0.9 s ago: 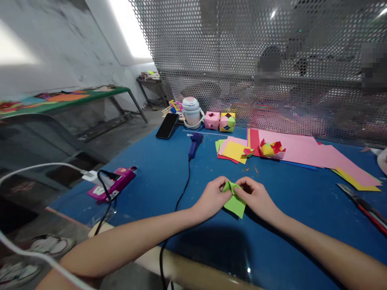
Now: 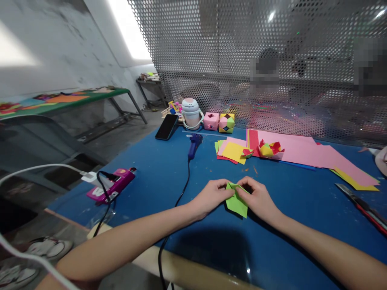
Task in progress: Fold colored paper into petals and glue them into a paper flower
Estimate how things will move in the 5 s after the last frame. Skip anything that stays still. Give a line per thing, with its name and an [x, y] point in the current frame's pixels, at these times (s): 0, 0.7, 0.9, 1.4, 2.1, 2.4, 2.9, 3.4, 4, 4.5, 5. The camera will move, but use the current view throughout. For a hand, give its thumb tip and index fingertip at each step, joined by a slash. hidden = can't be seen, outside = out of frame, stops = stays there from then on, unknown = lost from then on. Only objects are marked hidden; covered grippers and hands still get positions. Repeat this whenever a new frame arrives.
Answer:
green folded paper: [236, 201] [236, 199] [237, 200] [238, 204] [235, 194] [235, 193] [236, 196] [238, 205] [233, 188] [234, 193] [234, 189]
left hand: [235, 193]/[236, 193] [234, 188]/[227, 197] [234, 189]/[226, 198] [235, 190]/[230, 202] [231, 183]/[230, 194] [232, 184]/[224, 194] [232, 184]/[229, 195] [235, 190]/[234, 201] [229, 180]/[232, 186] [229, 186]/[230, 189] [231, 188]/[230, 185]
right hand: [237, 188]/[237, 191] [239, 185]/[237, 190] [239, 185]/[238, 194] [236, 187]/[235, 192] [238, 184]/[234, 188] [237, 185]/[235, 191] [238, 186]/[233, 187] [234, 189]/[232, 191] [239, 183]/[239, 186] [239, 183]/[236, 188] [240, 184]/[237, 181]

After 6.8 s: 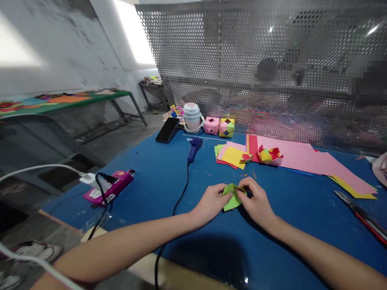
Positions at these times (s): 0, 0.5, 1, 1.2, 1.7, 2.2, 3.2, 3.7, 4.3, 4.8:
green folded paper: [232, 197] [231, 196] [231, 197] [232, 198] [230, 202] [232, 205] [232, 197] stops
left hand: [235, 193]/[233, 198] [232, 192]/[230, 197] [232, 192]/[232, 199] [232, 194]/[234, 198] [233, 195]/[238, 197] [232, 199]/[234, 206] [234, 192]/[237, 191] [232, 189]/[240, 186] stops
right hand: [240, 190]/[239, 192] [239, 190]/[237, 193] [236, 190]/[234, 193] [237, 190]/[236, 194] [234, 193]/[234, 196] [234, 195]/[231, 196] [239, 189]/[238, 194] stops

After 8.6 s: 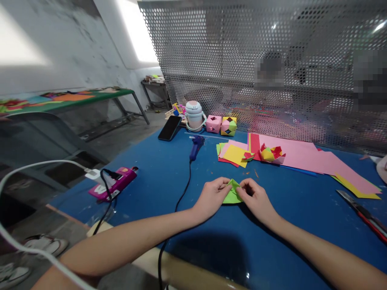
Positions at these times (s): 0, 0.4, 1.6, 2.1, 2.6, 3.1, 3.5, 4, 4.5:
green folded paper: [233, 193] [233, 195] [236, 202] [236, 202] [236, 202] [233, 195] stops
left hand: [232, 186]/[235, 187] [233, 188]/[238, 190] [236, 191]/[241, 193] [233, 188]/[237, 196] [235, 190]/[237, 196] [232, 184]/[234, 190] [232, 187]/[235, 194] [231, 185]/[237, 192] [232, 185]/[238, 186]

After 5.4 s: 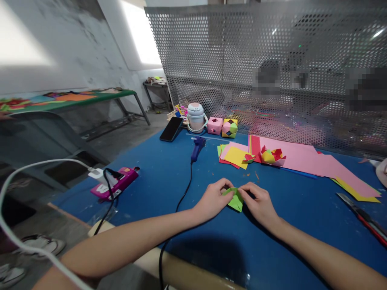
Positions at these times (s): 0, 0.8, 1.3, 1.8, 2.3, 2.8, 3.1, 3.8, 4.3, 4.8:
left hand: [233, 191]/[234, 192] [234, 190]/[231, 190] [237, 193]/[239, 199] [236, 197]/[237, 203] [235, 188]/[234, 194] [235, 184]/[238, 189] [233, 181]/[235, 185] [235, 184]/[238, 187] [235, 185]/[235, 186] [235, 184]/[239, 183]
right hand: [241, 190]/[238, 196] [239, 192]/[241, 198] [239, 192]/[237, 195] [239, 193]/[236, 196] [239, 188]/[238, 189] [240, 188]/[238, 192] [241, 185]/[241, 191] [241, 186]/[240, 186] [240, 185]/[240, 189] [239, 185]/[237, 191]

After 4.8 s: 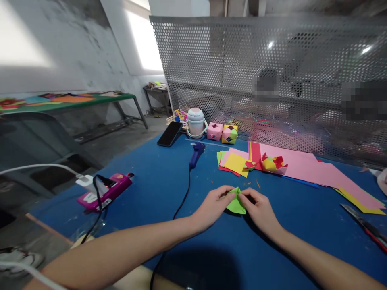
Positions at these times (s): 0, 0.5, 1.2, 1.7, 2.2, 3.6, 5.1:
green folded paper: [236, 202] [237, 208] [238, 210] [236, 211] [238, 217] [235, 208] [234, 206]
left hand: [236, 193]/[241, 192] [237, 195]/[241, 201] [238, 197]/[243, 204] [239, 199]/[242, 205] [241, 203]/[244, 209] [236, 194]/[239, 197] [233, 200]/[234, 200]

